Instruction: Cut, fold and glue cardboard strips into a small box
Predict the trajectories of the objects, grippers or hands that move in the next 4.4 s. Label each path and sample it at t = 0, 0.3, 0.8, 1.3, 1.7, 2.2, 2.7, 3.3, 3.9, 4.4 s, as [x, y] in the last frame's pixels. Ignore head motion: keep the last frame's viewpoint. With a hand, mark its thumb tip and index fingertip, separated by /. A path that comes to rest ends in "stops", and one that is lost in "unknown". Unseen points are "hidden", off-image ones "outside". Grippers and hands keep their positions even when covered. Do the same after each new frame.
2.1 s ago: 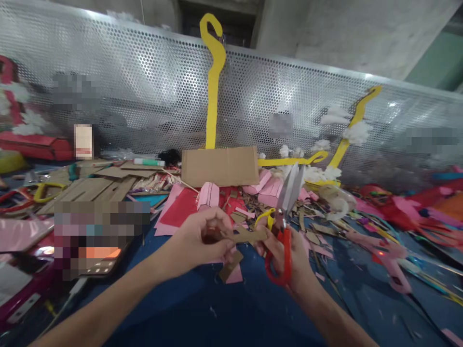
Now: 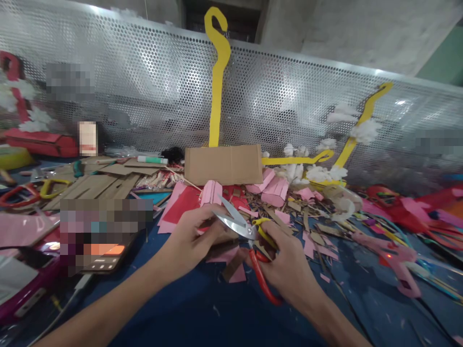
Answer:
scissors with red and yellow handles: [252, 234] [254, 236] [253, 235] [259, 233] [262, 229] [256, 232] [256, 234] [269, 227] [260, 227] [252, 231]
narrow brown cardboard strip: [230, 223] [231, 224] [231, 224] [238, 223] [237, 223] [231, 222] [231, 224] [218, 225] [222, 228] [225, 245]
left hand: [228, 221]/[236, 225] [228, 221]/[235, 226] [227, 221]/[236, 223] [226, 214]/[229, 226] [225, 212]/[231, 219] [226, 217]/[236, 223] [226, 217]/[236, 222] [226, 208]/[224, 207] [228, 207]/[224, 215] [226, 210]/[226, 218]
right hand: [249, 248]/[263, 249] [249, 248]/[267, 253] [250, 247]/[268, 252] [245, 239]/[270, 249] [249, 236]/[270, 243] [247, 245]/[261, 241] [247, 243]/[270, 249] [251, 230]/[266, 236] [245, 236]/[264, 240] [253, 242]/[260, 244]

